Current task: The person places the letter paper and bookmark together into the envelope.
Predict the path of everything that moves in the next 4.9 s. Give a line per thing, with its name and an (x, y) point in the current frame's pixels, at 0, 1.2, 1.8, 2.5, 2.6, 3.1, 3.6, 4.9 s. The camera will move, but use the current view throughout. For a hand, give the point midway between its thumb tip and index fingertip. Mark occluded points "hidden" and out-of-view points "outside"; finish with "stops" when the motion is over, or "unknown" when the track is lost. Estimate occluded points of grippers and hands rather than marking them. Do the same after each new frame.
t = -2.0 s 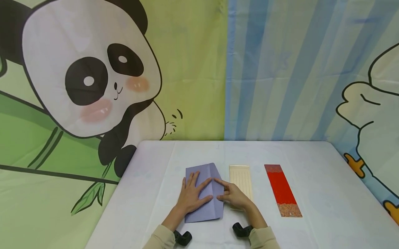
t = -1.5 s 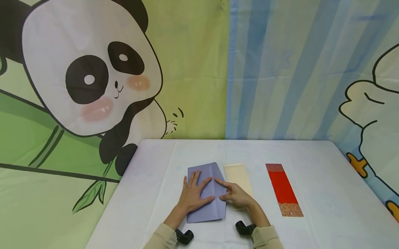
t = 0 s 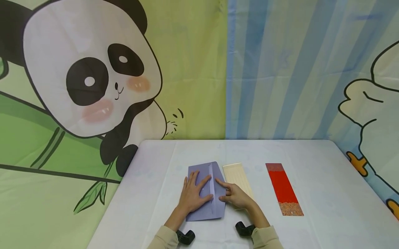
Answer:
cream lined letter paper: (238, 185) (238, 185) (245, 186) (245, 186) (245, 186) (245, 186) (245, 186) (246, 193)
right hand: (217, 190) (218, 188) (248, 187) (246, 188) (246, 188) (246, 188) (246, 188) (248, 192)

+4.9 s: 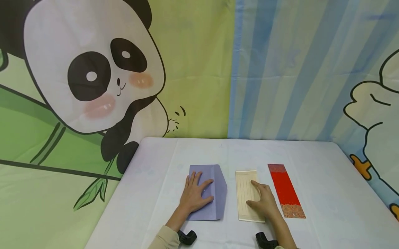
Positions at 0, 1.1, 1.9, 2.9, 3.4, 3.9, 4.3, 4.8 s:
cream lined letter paper: (249, 195) (245, 191) (247, 191) (229, 187) (224, 193) (222, 193) (220, 194) (218, 194)
right hand: (249, 192) (248, 193) (249, 192) (229, 186) (223, 191) (221, 191) stops

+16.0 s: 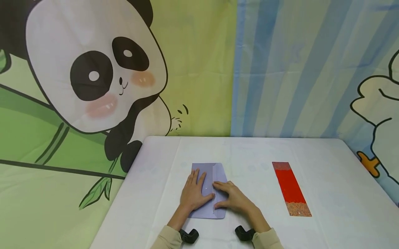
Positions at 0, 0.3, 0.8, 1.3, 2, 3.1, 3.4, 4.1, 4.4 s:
red bookmark with patterned ends: (291, 187) (291, 187) (288, 188) (287, 188) (284, 189) (279, 189) (265, 185) (232, 186) (227, 190)
right hand: (214, 194) (255, 180) (286, 183) (284, 184) (280, 185) (280, 183) (270, 179) (236, 183) (229, 186)

